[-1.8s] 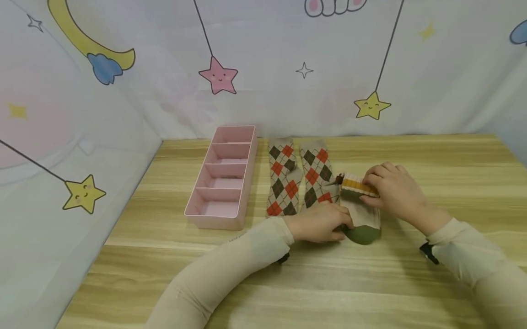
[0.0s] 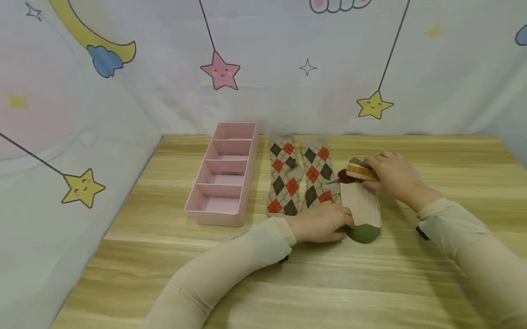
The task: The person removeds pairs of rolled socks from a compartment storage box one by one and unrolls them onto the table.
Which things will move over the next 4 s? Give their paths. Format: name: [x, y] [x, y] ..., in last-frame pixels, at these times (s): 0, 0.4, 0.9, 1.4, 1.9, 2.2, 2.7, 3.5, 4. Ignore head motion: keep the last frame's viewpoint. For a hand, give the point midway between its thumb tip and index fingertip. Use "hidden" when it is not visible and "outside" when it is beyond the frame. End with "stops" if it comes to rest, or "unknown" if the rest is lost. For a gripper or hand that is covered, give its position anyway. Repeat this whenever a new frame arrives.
cream striped sock with green toe: [360, 198] [360, 197] [360, 194] [360, 193] [360, 192] [360, 192] [360, 191] stops
cream striped sock with green toe: [357, 171] [357, 167] [360, 166] [362, 160] [360, 156] [361, 155] hidden hidden hidden
right hand: [357, 175] [357, 170] [358, 159] [361, 154] [360, 156] [360, 159] [362, 151] [365, 138] [364, 135]

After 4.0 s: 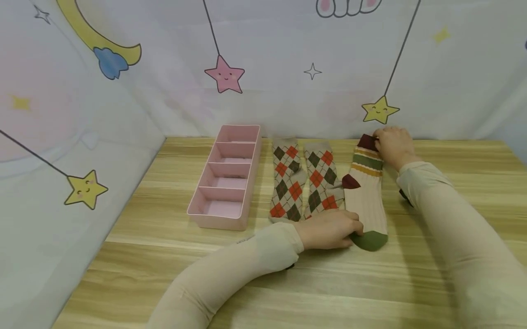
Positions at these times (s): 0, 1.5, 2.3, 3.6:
cream striped sock with green toe: [365, 192] [366, 188] [392, 196] [411, 215]
left hand: [350, 238] [353, 227] [388, 246] [407, 266]
right hand: [368, 139] [369, 141] [386, 146] [404, 163]

